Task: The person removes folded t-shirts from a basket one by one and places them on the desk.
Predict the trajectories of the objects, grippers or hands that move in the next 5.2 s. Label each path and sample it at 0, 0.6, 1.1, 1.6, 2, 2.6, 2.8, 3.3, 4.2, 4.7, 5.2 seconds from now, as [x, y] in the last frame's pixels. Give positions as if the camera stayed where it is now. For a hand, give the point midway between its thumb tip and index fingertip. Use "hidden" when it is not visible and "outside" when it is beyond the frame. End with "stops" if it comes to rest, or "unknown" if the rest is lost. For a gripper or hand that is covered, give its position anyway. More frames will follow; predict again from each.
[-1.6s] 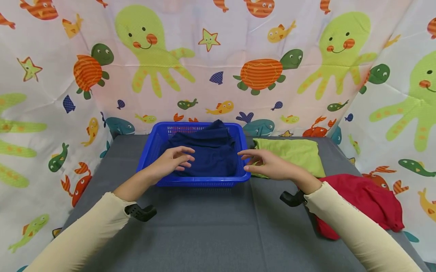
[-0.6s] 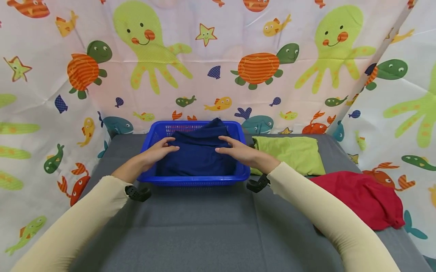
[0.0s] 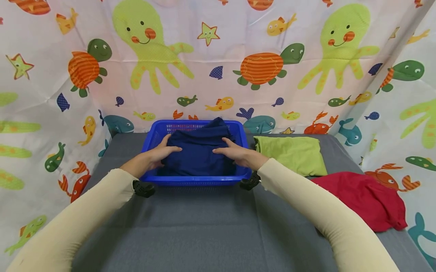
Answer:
left hand: [178, 142] [174, 142] [173, 142] [185, 148] [184, 154] [184, 157] [184, 158] [185, 155] [186, 158] [181, 145] [179, 137]
right hand: [220, 144] [220, 147] [221, 148] [218, 151] [219, 153] [218, 157] [218, 158] [218, 157] [216, 156] [216, 148] [223, 136]

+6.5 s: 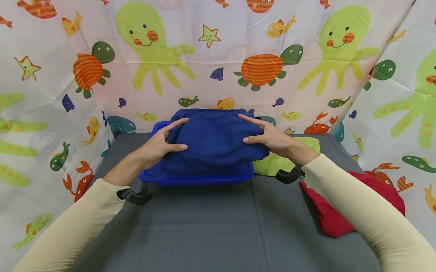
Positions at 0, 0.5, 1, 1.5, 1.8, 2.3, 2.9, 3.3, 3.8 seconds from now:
navy blue folded t-shirt: [214, 139] [229, 142] [250, 146] [265, 154] [275, 161] [293, 174] [313, 196] [312, 215] [306, 228]
left hand: [191, 133] [204, 138] [222, 141] [237, 150] [245, 157] [263, 170] [282, 193] [279, 211] [268, 227]
right hand: [242, 128] [256, 131] [277, 135] [293, 143] [301, 148] [316, 161] [335, 182] [335, 200] [329, 216]

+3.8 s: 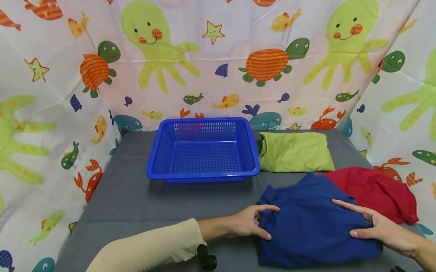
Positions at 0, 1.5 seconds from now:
left hand: [276, 222] [267, 225]

